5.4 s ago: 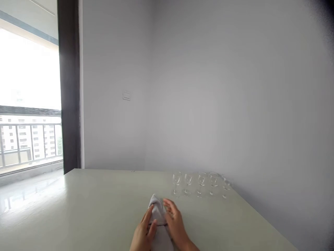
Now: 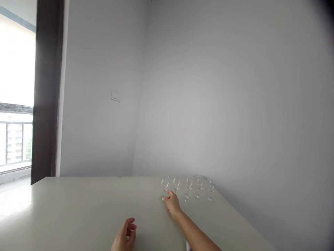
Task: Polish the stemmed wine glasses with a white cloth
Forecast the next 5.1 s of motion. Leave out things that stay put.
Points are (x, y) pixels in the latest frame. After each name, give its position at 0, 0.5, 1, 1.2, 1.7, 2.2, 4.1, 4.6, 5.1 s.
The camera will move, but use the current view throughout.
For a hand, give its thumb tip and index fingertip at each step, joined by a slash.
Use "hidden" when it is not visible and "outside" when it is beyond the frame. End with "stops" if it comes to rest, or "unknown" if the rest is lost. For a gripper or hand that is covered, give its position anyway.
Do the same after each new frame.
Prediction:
clear stemmed wine glass: (148, 200) (135, 210) (133, 215) (133, 215) (104, 208) (62, 203) stops
clear stemmed wine glass: (176, 187) (176, 187) (176, 187) (176, 186) (178, 190) (177, 191) (39, 223) stops
clear stemmed wine glass: (188, 188) (188, 188) (188, 188) (188, 188) (188, 188) (188, 188) (190, 187) (175, 188) (154, 189)
left hand: (132, 229)/(135, 224) (133, 225)/(131, 216) (134, 224)/(135, 225) (132, 224)/(134, 224) (107, 212)/(106, 214) (67, 204)/(65, 206) unknown

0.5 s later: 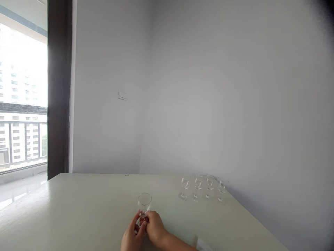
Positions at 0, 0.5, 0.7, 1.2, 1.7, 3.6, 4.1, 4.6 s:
clear stemmed wine glass: (144, 208) (142, 212) (142, 212) (114, 204) (75, 197) stops
clear stemmed wine glass: (185, 188) (185, 186) (185, 186) (186, 189) (186, 190) (56, 215) stops
clear stemmed wine glass: (198, 188) (198, 188) (198, 188) (198, 188) (198, 188) (199, 187) (184, 187) (162, 187)
left hand: (143, 222)/(140, 213) (143, 221)/(145, 222) (142, 221)/(144, 221) (117, 208)/(117, 210) (80, 199)/(78, 200) unknown
right hand: (143, 221)/(142, 222) (184, 190)/(183, 191) (181, 189)/(181, 188) (182, 191)/(182, 191) (181, 191)/(181, 191) (191, 190)/(191, 190) (184, 192)/(182, 191) (169, 201)/(165, 193)

